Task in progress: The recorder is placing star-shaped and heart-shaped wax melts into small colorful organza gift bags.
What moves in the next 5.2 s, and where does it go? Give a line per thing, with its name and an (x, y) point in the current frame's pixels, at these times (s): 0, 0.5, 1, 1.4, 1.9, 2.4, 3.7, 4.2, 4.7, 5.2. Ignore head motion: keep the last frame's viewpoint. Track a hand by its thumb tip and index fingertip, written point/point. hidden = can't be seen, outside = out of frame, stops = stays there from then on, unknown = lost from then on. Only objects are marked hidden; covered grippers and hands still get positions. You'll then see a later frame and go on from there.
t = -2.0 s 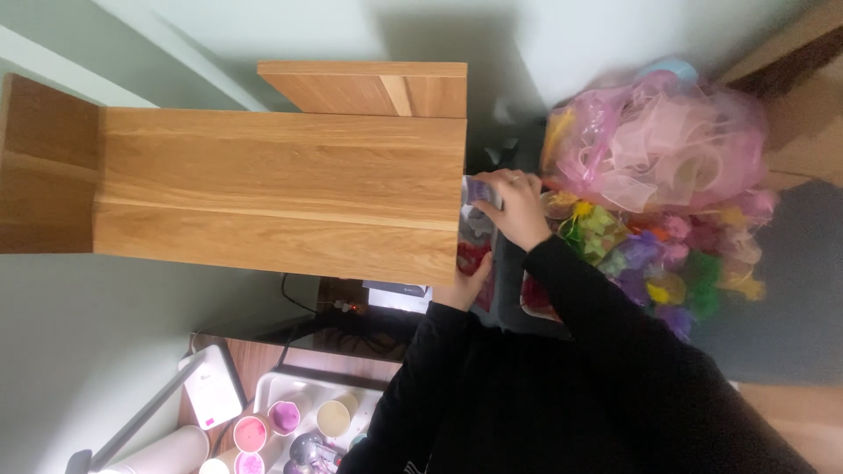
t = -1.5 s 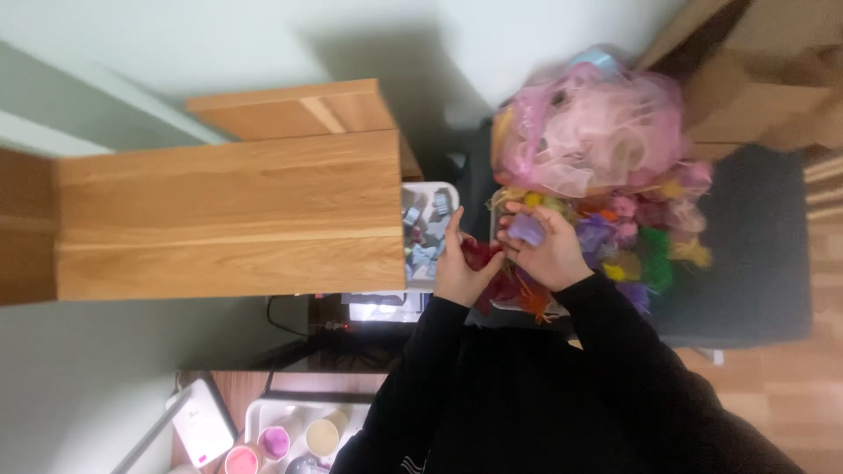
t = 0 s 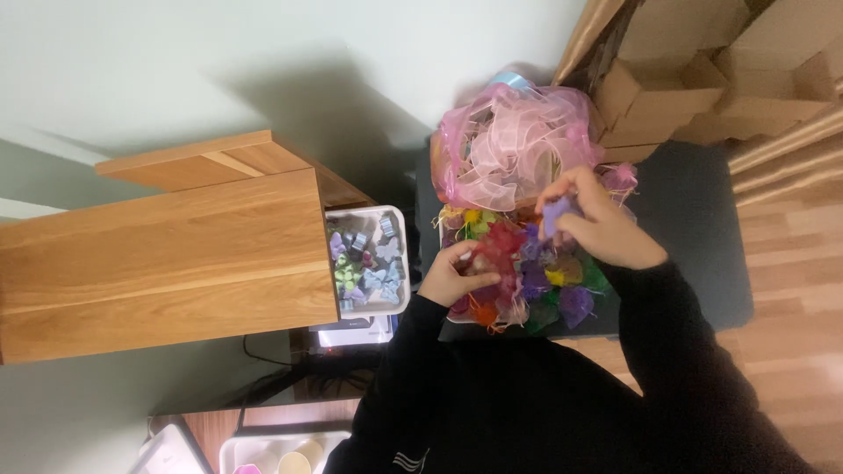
red organza bag: (498, 252) (501, 256) (501, 260) (500, 264) (503, 268) (493, 249) (506, 242) (512, 236) (510, 240) hidden
purple wax melt: (557, 215) (545, 219) (522, 224) (520, 241) (506, 261) (496, 255) hidden (512, 238) (511, 241) hidden
left hand: (496, 280)/(494, 256) (498, 282)/(492, 247) (496, 277)/(494, 249) (498, 278)/(492, 249) (501, 277)/(501, 251) (485, 258)/(484, 233) (465, 220)/(480, 226) (474, 235)/(483, 242) (467, 222)/(463, 214) (460, 196)/(441, 177)
right hand: (552, 226)/(551, 203) (536, 234)/(543, 193) (521, 244)/(510, 215) (519, 253)/(521, 224) (514, 261)/(510, 249) (516, 258)/(510, 242) (561, 243)/(557, 239) (553, 265)/(548, 266) (526, 235)/(521, 226) (463, 185)/(447, 171)

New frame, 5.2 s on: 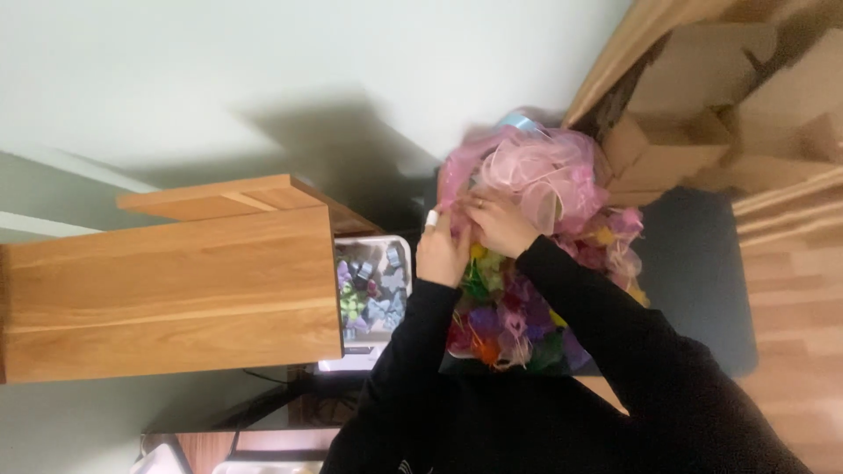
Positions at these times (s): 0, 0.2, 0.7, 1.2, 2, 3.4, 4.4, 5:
yellow organza bag: hidden hidden hidden (450, 185) (466, 181) (557, 238) (448, 358) (413, 380)
yellow organza bag: hidden hidden hidden hidden hidden (515, 181) (517, 199) (517, 199)
left hand: (468, 229)/(450, 209) (452, 230)/(438, 204) (475, 204)/(465, 210) (460, 207)/(434, 193) (465, 214)/(441, 207) (478, 261)/(456, 231) (454, 341)/(442, 308) (426, 366)/(420, 331)
right hand: (471, 219)/(456, 205) (471, 217)/(467, 207) (466, 209)/(467, 194) (459, 208)/(461, 197) (479, 192)/(468, 178) (568, 228)/(568, 221) (486, 329)/(481, 308) (437, 369)/(435, 358)

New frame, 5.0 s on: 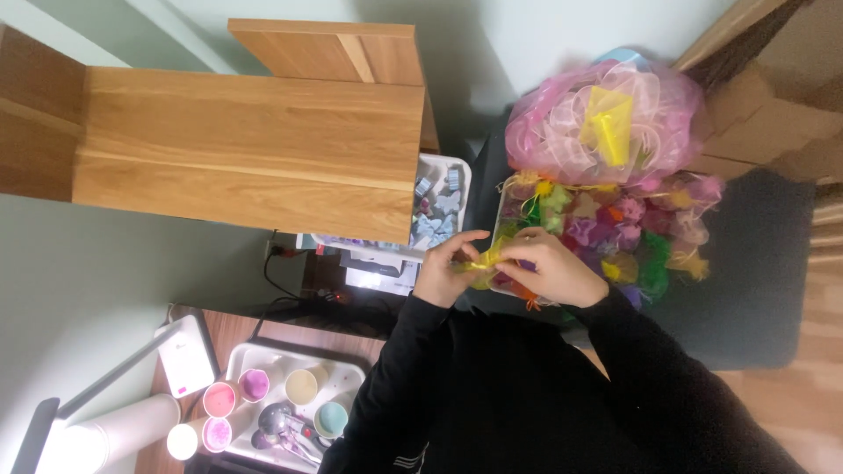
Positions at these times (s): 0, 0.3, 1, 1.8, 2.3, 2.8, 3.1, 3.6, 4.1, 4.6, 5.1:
yellow organza bag: (483, 263) (469, 276) (397, 264) (402, 254) (448, 241) (478, 242) (480, 240) (476, 238) (436, 240) (394, 263) (386, 263)
light blue wax melt: hidden hidden (435, 224) (443, 219) (456, 235) (480, 237) (480, 241) (456, 246) (436, 249) (397, 269) (389, 268)
left hand: (482, 271)/(485, 234) (491, 311)/(488, 243) (430, 279)/(396, 236) (429, 259)/(399, 226) (462, 261)/(431, 203) (497, 253)/(472, 202) (505, 251)/(476, 198) (495, 254)/(466, 199) (461, 260)/(446, 223) (417, 274)/(398, 249) (410, 270)/(390, 245)
right hand: (500, 268)/(499, 258) (484, 290)/(475, 284) (430, 230)/(427, 218) (444, 236)/(444, 205) (463, 254)/(459, 221) (484, 257)/(481, 235) (487, 255)/(492, 247) (481, 255)/(482, 250) (462, 239)/(457, 235) (425, 227)/(414, 195) (408, 221)/(399, 187)

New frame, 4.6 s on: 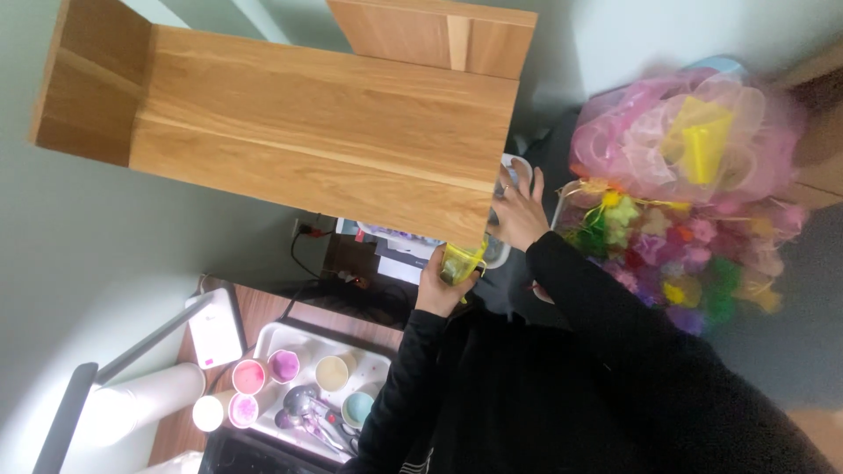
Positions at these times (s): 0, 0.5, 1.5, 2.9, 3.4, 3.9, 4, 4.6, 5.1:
yellow organza bag: (461, 263) (453, 262) (454, 257) (596, 259) (639, 246) (626, 234) (631, 233) (658, 252) (653, 223)
light blue wax melt: (456, 269) (447, 266) hidden (576, 262) hidden hidden hidden hidden hidden
white and pink wax melt: hidden hidden hidden (644, 245) (623, 252) (621, 236) (626, 238) (649, 254) hidden
left hand: (477, 275)/(458, 247) (470, 271)/(449, 242) (471, 261)/(449, 236) (596, 279)/(596, 235) (640, 271)/(629, 237) (637, 247)/(617, 217) (642, 251)/(618, 217) (624, 224)/(632, 226) (596, 200)/(609, 204)
right hand: (485, 227)/(478, 192) (467, 219)/(462, 182) (479, 208)/(473, 176) (635, 267)/(635, 233) (667, 269)/(668, 259) (652, 248)/(655, 248) (662, 245)/(663, 246) (699, 237)/(699, 244) (730, 246)/(729, 252)

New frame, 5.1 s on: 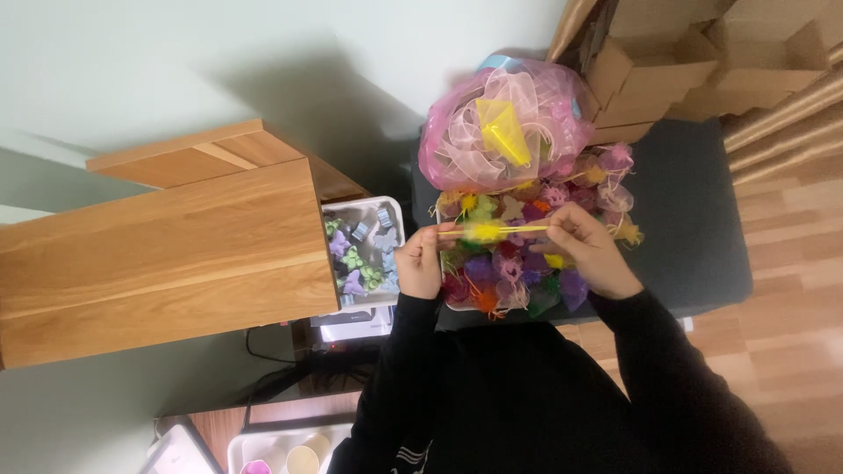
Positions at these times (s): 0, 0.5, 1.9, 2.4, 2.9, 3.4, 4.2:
yellow organza bag: (483, 233) (499, 251) (488, 246) stops
yellow organza bag: (502, 130) (502, 130) (502, 130) (502, 130) (491, 120) (497, 127) (423, 256)
left hand: (434, 228)/(452, 224) (456, 217)/(473, 223) (473, 232)/(463, 237) (445, 184)/(444, 172) (461, 158)/(445, 143) (473, 160)/(463, 139) (435, 262)/(423, 269)
right hand: (551, 230)/(553, 235) (552, 228)/(555, 237) (497, 180)/(497, 177) (457, 157)/(447, 150) (478, 161)/(466, 134) (502, 129)/(511, 129) (433, 255)/(441, 237)

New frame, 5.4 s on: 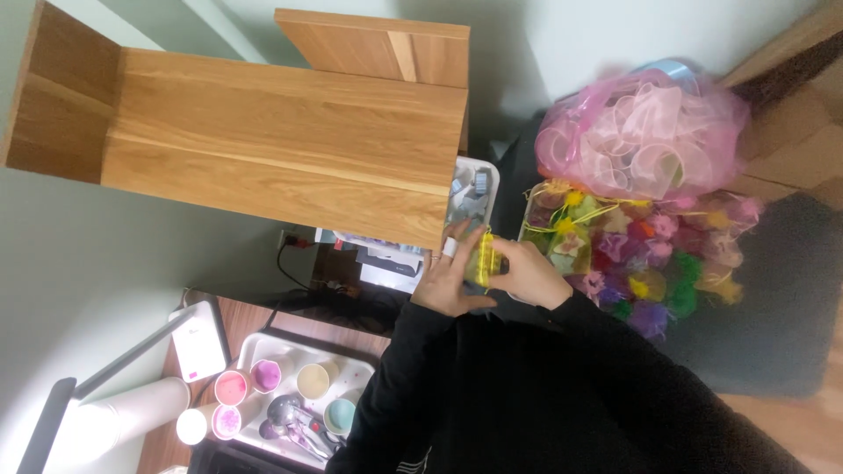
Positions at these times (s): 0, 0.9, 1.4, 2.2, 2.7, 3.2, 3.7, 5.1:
yellow organza bag: (482, 259) (393, 268) (388, 265) (409, 257) (413, 259) (419, 262) (422, 262) (541, 251)
mint green wax melt: hidden hidden hidden (461, 203) hidden hidden hidden (551, 251)
left hand: (495, 303)/(481, 226) (414, 273)/(384, 250) (407, 270)/(380, 246) (427, 262)/(397, 236) (430, 263)/(403, 235) (438, 266)/(409, 233) (441, 266)/(414, 233) (554, 260)/(546, 222)
right hand: (486, 275)/(484, 250) (407, 222)/(401, 203) (411, 221)/(405, 200) (458, 214)/(462, 192) (461, 244)/(460, 213) (444, 255)/(449, 222) (450, 249)/(446, 230) (551, 262)/(557, 245)

